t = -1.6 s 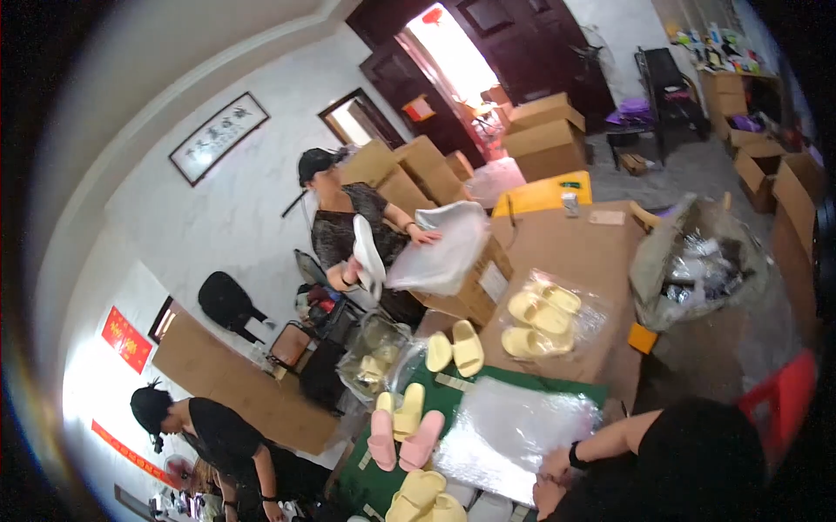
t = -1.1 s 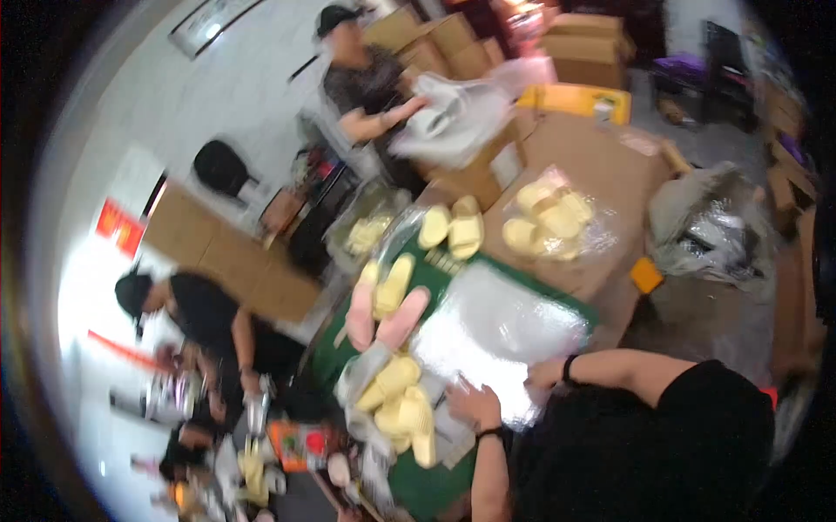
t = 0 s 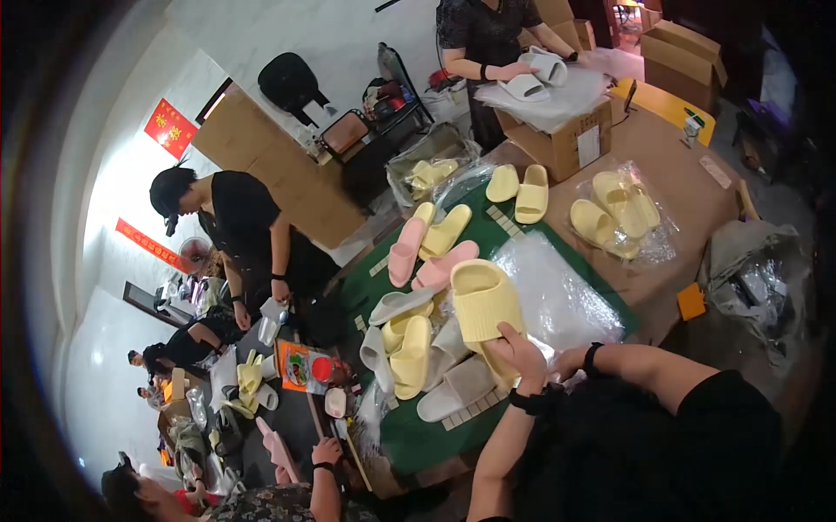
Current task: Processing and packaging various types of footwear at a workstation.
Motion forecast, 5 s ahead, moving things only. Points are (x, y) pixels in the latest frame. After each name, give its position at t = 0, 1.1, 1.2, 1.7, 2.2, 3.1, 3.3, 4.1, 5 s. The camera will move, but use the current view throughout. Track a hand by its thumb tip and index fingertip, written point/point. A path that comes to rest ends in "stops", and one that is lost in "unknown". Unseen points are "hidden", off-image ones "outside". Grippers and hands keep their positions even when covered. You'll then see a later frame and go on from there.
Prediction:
pair of yellow slippers: (487, 313) (549, 296) (542, 293) (537, 291) (537, 354) (559, 345) (572, 326) (557, 285) (561, 211)
clear plastic bag: (555, 300) (555, 300) (555, 300) (555, 300) (555, 300) (519, 300) (513, 302) (552, 296) (563, 207)
left hand: (504, 322)/(498, 315) (547, 385)/(549, 369) (550, 385)/(551, 366) (547, 384)/(539, 367) (541, 372)/(530, 359) (505, 351)/(509, 342) (522, 351)/(514, 336) (578, 364)/(590, 338) (557, 377)/(553, 364)
right hand: (560, 381)/(549, 375) (542, 311)/(551, 293) (544, 324)/(543, 310) (532, 319)/(532, 298) (560, 344)/(548, 337) (572, 346)/(569, 340) (578, 342)/(578, 335) (559, 302)/(556, 287) (587, 176)/(583, 168)

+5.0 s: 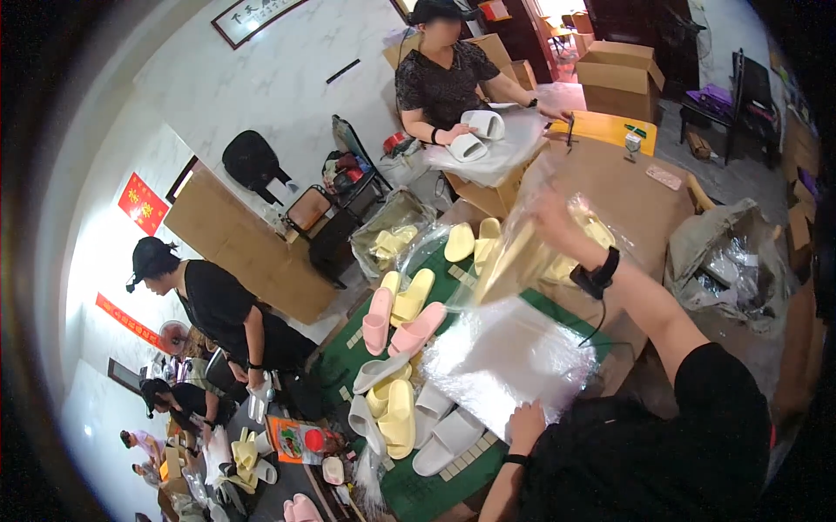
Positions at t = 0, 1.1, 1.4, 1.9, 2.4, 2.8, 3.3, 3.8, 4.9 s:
pair of yellow slippers: (512, 258) (548, 246) stops
pair of yellow slippers: (395, 408) (395, 408) (393, 407) (393, 407) (362, 383) (417, 354) (492, 378) (489, 396) (489, 387)
clear plastic bag: (512, 254) (559, 249) stops
left hand: (544, 411)/(537, 400) (421, 429)/(403, 417) (410, 429)/(402, 417) (412, 427)/(405, 420) (384, 401)/(373, 405) (446, 381)/(432, 381) (512, 397)/(505, 397) (519, 411)/(513, 410) (552, 404)/(540, 389)
right hand: (531, 220)/(525, 214) (549, 426)/(543, 418) (549, 425)/(541, 416) (550, 425)/(541, 416) (548, 427)/(542, 421) (549, 428)/(538, 421) (545, 430)/(542, 425) (555, 423)/(554, 427) (513, 363)/(503, 360)

